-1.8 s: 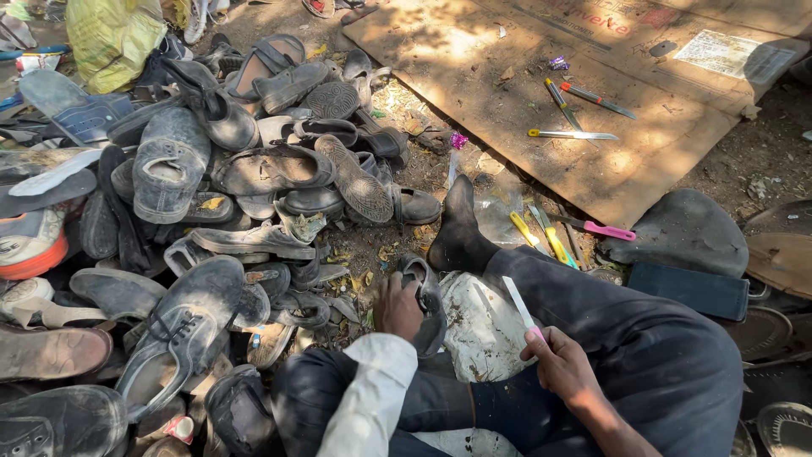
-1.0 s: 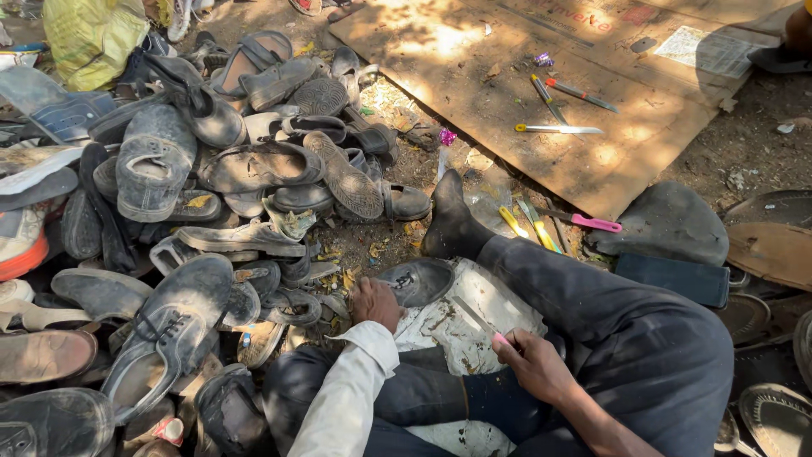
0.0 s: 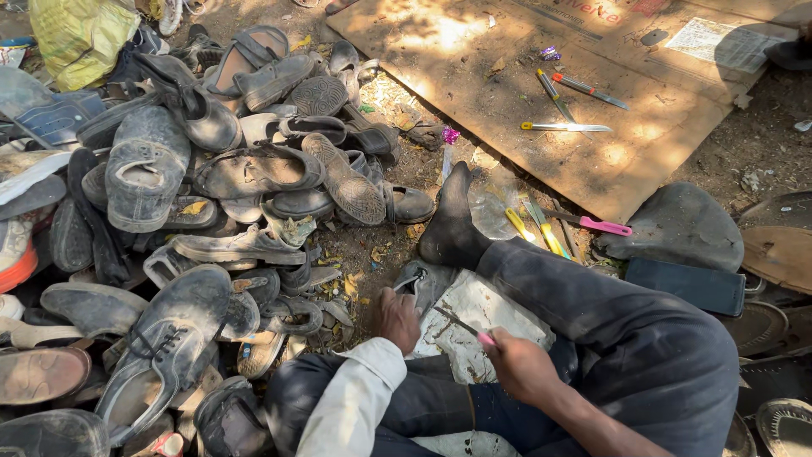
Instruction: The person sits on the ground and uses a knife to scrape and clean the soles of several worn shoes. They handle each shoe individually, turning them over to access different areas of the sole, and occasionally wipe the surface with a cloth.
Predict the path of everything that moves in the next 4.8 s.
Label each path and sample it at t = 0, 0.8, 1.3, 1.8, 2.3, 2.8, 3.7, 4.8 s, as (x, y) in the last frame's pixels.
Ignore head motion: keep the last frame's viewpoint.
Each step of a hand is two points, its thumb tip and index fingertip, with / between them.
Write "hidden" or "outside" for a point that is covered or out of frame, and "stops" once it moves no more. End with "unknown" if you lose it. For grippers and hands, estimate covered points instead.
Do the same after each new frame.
pink-handled knife: (475, 333) (447, 312) (448, 315) (446, 314) (447, 318) (447, 333) (459, 326) (462, 330)
dusty dark grey shoe: (417, 289) (416, 281) (417, 285) (418, 286) (423, 289) (430, 293) (439, 295) (455, 288)
left hand: (418, 310)/(413, 309) (422, 302)/(415, 306) (423, 305)/(419, 305) (432, 314)/(420, 308) (437, 306)/(431, 310) (442, 311)/(441, 311) (453, 303)/(450, 304) (460, 285)/(466, 290)
right hand: (486, 344)/(491, 342) (459, 328)/(460, 323) (459, 324)/(460, 322) (454, 322)/(456, 321) (453, 329)/(457, 332) (448, 337)/(457, 350) (459, 325)/(463, 336) (462, 333)/(465, 342)

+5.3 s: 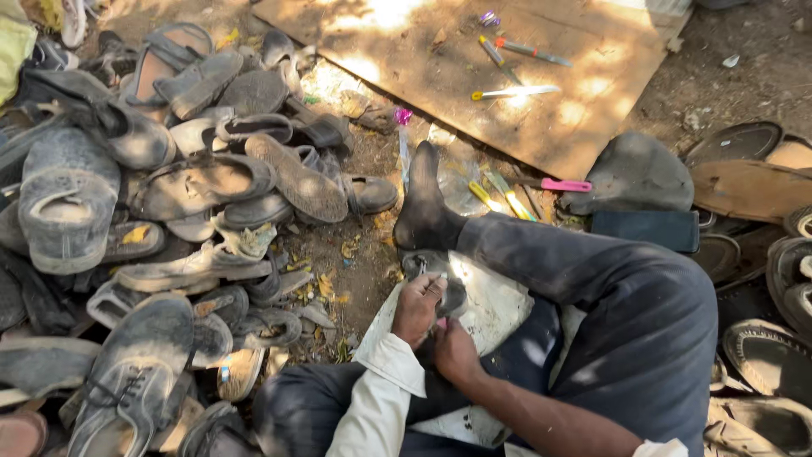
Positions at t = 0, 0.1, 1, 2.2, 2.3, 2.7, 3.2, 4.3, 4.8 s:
pink-handled knife: (441, 322) (446, 321) (455, 302) (443, 283) (431, 281) (417, 286) (413, 297) (412, 295) (421, 318)
dusty dark grey shoe: (435, 283) (440, 281) (392, 283) (369, 285) (367, 284) (368, 287) (367, 277) (379, 270) (380, 272)
left hand: (445, 279)/(450, 278) (433, 305)/(439, 282) (435, 279)/(422, 288) (402, 259)/(400, 260) (401, 259)/(399, 263) (398, 260)/(396, 258) (380, 255)/(381, 259) (396, 264)/(381, 274) (394, 258)/(383, 273)
right hand: (438, 321)/(443, 323) (446, 325)/(450, 328) (461, 313)/(467, 314) (446, 294)/(448, 293) (438, 289)/(440, 286) (422, 292)/(423, 297) (424, 313)/(425, 313) (418, 306)/(420, 311) (426, 325)/(430, 332)

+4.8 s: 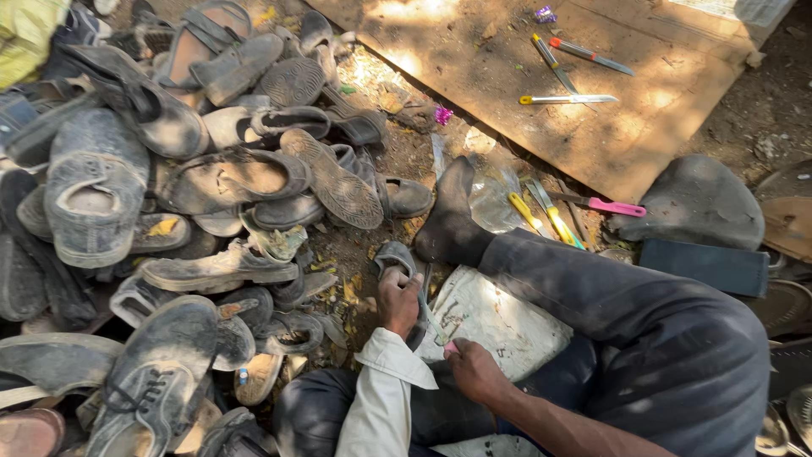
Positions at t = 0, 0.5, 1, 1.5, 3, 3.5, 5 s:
pink-handled knife: (443, 339) (452, 364) (460, 336) (468, 368) (420, 289) hidden (464, 314)
dusty dark grey shoe: (403, 288) (405, 299) (424, 308) (436, 301) (392, 301) (395, 298) (407, 305)
left hand: (420, 275)/(407, 289) (406, 274)/(404, 283) (421, 281)/(422, 296) (406, 277)/(413, 272) (406, 314)/(376, 309) (415, 312)/(379, 311) (422, 311)/(393, 295)
right hand: (448, 348)/(451, 353) (456, 377)/(460, 375) (462, 340)/(461, 349) (472, 374)/(475, 380) (422, 305)/(425, 300) (427, 320)/(432, 316) (474, 324)/(476, 333)

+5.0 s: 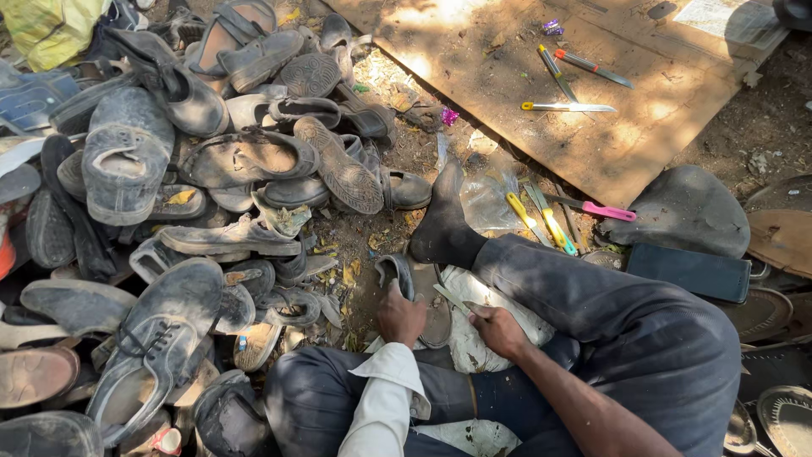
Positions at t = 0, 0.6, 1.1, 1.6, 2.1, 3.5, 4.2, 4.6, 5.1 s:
pink-handled knife: (459, 303) (450, 295) (454, 314) (453, 328) (449, 305) (522, 322) (500, 331) (494, 336) (450, 295)
left hand: (418, 295)/(392, 279) (422, 290)/(404, 269) (408, 290)/(396, 283) (357, 4)/outside (414, 311)/(404, 314) (450, 344)/(430, 315) (402, 303)/(394, 283) (404, 294)/(393, 288) (413, 292)/(397, 281)
right hand: (468, 314)/(469, 323) (457, 305)/(451, 296) (462, 321)/(460, 314) (463, 336)/(464, 338) (442, 334)/(448, 338) (505, 336)/(500, 349) (494, 339)/(499, 356) (486, 343)/(491, 360) (460, 307)/(454, 317)

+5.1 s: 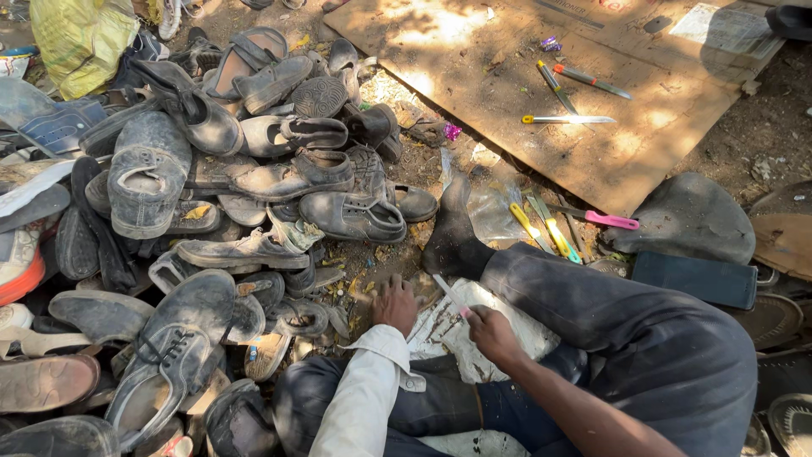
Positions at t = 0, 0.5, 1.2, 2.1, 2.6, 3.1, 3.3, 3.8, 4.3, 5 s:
pink-handled knife: (457, 302) (432, 287) (412, 303) (442, 315) (434, 335) (432, 350) (436, 353) (448, 344) (448, 322) (452, 339)
worn brown shoe: (409, 292) (392, 287) (397, 291) (413, 298) (420, 301) (420, 304) (425, 304) (428, 308) (428, 302) (429, 299)
left hand: (420, 300)/(404, 288) (410, 288)/(406, 292) (396, 280)/(394, 288) (411, 316)/(406, 319) (422, 319)/(417, 323) (419, 320)/(418, 324) (420, 319)/(421, 321) (438, 314)/(433, 316) (449, 320)/(439, 324) (443, 311)/(437, 323)
right hand: (466, 314)/(461, 324) (436, 295)/(443, 307) (417, 305)/(416, 313) (448, 324)/(448, 337) (438, 339)/(441, 353) (433, 354)/(432, 366) (435, 361)/(436, 374) (446, 346)/(441, 355) (449, 323)/(450, 337) (457, 351)/(461, 357)

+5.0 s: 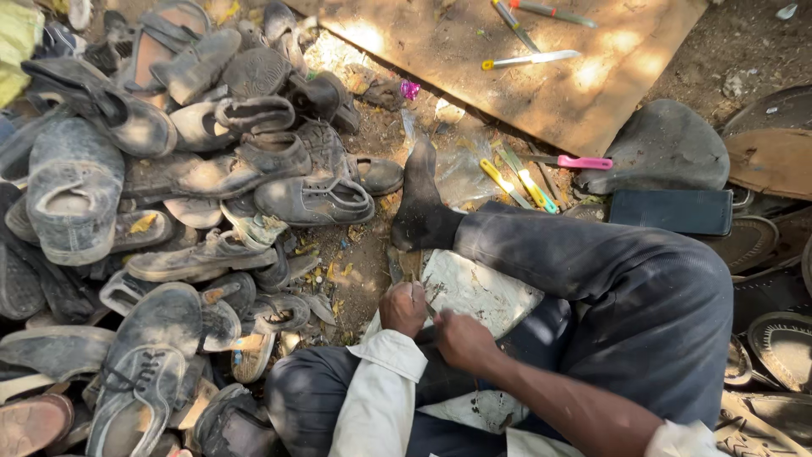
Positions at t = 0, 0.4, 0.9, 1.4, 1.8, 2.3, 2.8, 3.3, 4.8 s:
pink-handled knife: (433, 312) (441, 312) (453, 327) (445, 322) (444, 312) (437, 329) (438, 305) (439, 280) (424, 307)
worn brown shoe: (405, 277) (413, 280) (426, 284) (425, 284) (428, 278) (422, 288) (415, 274) (407, 285) (408, 299)
left hand: (419, 286)/(416, 299) (430, 284)/(427, 294) (419, 274)/(429, 285) (419, 274)/(425, 292) (413, 274)/(420, 284) (394, 279)/(403, 272) (433, 273)/(398, 261) (390, 272)/(387, 284) (386, 291)/(386, 294)
right hand: (438, 323)/(444, 327) (442, 321)/(447, 329) (458, 338)/(457, 346) (447, 326)/(445, 333) (441, 322)/(440, 331) (435, 333)/(437, 345) (440, 359)/(440, 345) (450, 295)/(441, 281) (447, 325)/(436, 315)

